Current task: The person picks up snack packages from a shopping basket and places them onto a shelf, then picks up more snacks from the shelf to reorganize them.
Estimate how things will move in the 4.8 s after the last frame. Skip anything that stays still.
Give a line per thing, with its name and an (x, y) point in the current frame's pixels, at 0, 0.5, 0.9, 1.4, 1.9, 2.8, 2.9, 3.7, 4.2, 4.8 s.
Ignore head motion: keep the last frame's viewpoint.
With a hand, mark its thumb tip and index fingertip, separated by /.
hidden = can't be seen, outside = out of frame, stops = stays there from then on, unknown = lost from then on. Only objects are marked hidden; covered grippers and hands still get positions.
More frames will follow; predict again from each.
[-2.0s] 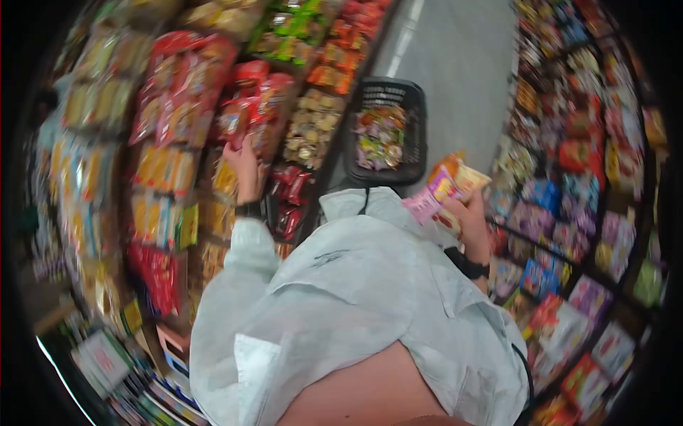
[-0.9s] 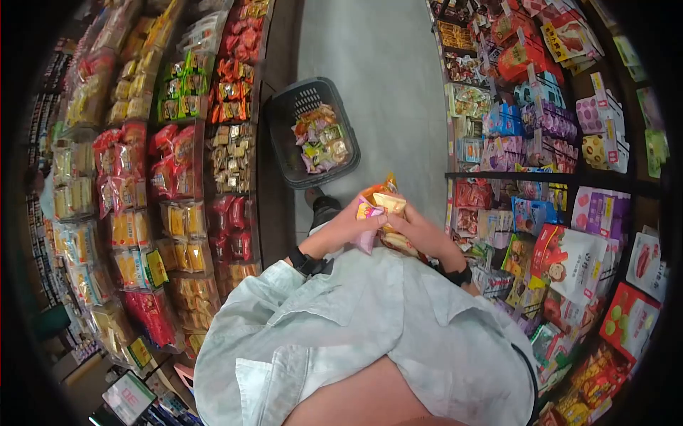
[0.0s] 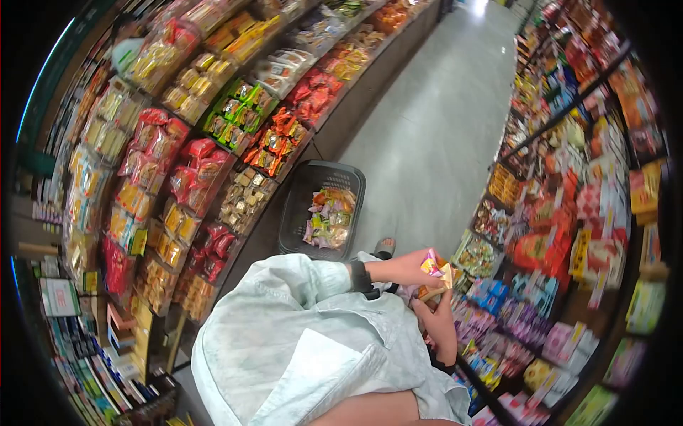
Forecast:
round white cake packet with red label: (429, 293) (452, 226) (489, 161) (501, 118) (490, 58) (471, 18) (457, 6) outside stops
beige and yellow snack packet: (445, 276) (443, 193) (474, 140) (486, 103) (470, 49) (443, 3) outside outside outside outside
lilac snack packet: (430, 265) (430, 182) (469, 127) (483, 89) (462, 36) outside outside outside outside outside
orange snack packet: (442, 269) (457, 178) (486, 127) (498, 91) (475, 36) outside outside outside outside outside
left hand: (439, 285)/(438, 265) (447, 181)/(437, 174) (483, 121)/(474, 124) (496, 90)/(487, 89) (472, 35)/(467, 36) outside outside outside outside outside
right hand: (416, 302)/(438, 276) (456, 209)/(463, 174) (496, 145)/(489, 121) (507, 102)/(498, 88) (489, 43)/(480, 36) (469, 5)/(469, 8) outside outside outside outside

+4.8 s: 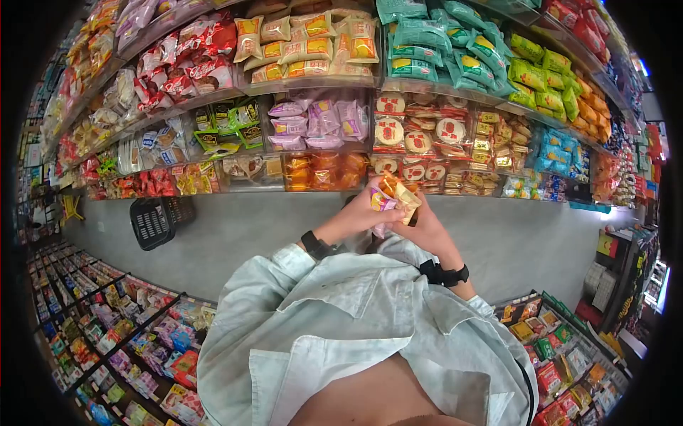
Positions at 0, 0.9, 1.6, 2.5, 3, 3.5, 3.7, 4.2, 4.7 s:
beige and yellow snack packet: (403, 198) (380, 245) (292, 60) (312, 70) stops
lilac snack packet: (381, 209) (323, 279) (227, 223) (268, 182) (297, 147) (327, 111) (338, 112) (343, 114) (323, 120)
orange snack packet: (392, 187) (334, 279) (216, 217) (272, 160) (355, 147) (364, 138) (371, 149) (362, 154) (277, 199)
left hand: (400, 213)/(390, 182) (339, 284)/(331, 266) (220, 219)/(220, 208) (258, 163)/(265, 151) (307, 128)/(309, 127) (339, 110)/(331, 89) (347, 112)/(341, 94) (351, 110)/(346, 93) (268, 209)/(271, 200)
right hand: (390, 225)/(405, 190) (390, 268)/(391, 250) (266, 76)/(289, 57) (284, 176)/(285, 149) (358, 157)/(361, 140) (366, 151)/(369, 136) (371, 161)/(374, 149) (364, 167)/(369, 154) (289, 207)/(287, 189)

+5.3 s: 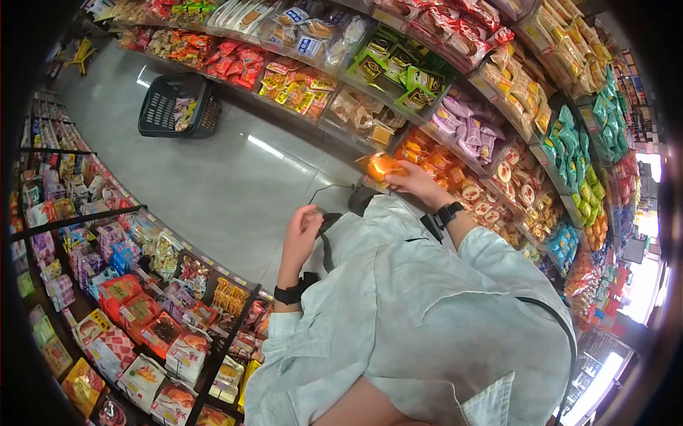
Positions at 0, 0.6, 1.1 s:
orange snack packet: (382, 167) (433, 160) (413, 152)
left hand: (319, 216)/(318, 207) (298, 202)/(295, 195) (278, 195)/(272, 193)
right hand: (388, 178)/(388, 170) (428, 155)/(433, 155) (397, 157)/(402, 160)

